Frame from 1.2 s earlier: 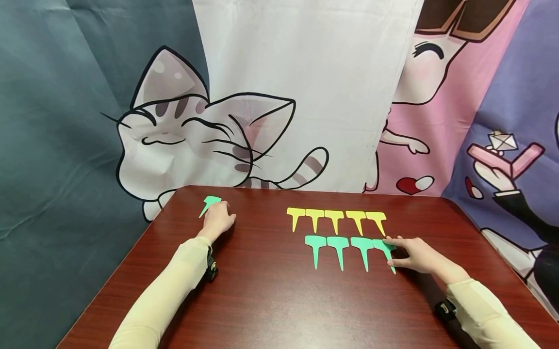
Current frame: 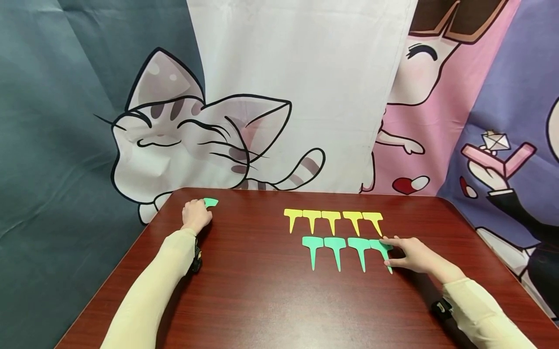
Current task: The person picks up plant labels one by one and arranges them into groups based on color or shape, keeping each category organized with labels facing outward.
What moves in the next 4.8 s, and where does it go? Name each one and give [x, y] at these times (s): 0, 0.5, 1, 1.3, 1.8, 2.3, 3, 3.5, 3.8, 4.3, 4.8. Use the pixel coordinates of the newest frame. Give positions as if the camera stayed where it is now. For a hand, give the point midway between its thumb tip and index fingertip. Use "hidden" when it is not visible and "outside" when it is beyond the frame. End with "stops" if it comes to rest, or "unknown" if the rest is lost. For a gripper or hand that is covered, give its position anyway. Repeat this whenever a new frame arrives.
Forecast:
green T-shaped plant label: [209, 203] [208, 203] [208, 203] [208, 203] [210, 202] [210, 202] [211, 205] [218, 209] [223, 211] [233, 216] [244, 220]
left hand: [203, 208] [199, 212] [200, 212] [199, 212] [198, 210] [197, 212] [201, 216] [206, 219] [211, 223] [222, 228] [232, 232]

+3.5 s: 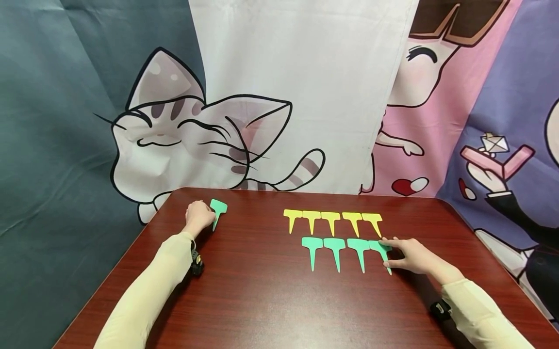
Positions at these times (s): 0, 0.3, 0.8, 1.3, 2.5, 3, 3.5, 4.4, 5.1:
green T-shaped plant label: [218, 209] [223, 211] [232, 216] [244, 220] [273, 236] [279, 239] [285, 242] [290, 244] [292, 244]
left hand: [205, 219] [210, 223] [221, 228] [231, 232] [260, 247] [269, 251] [274, 253] [282, 255] [285, 253]

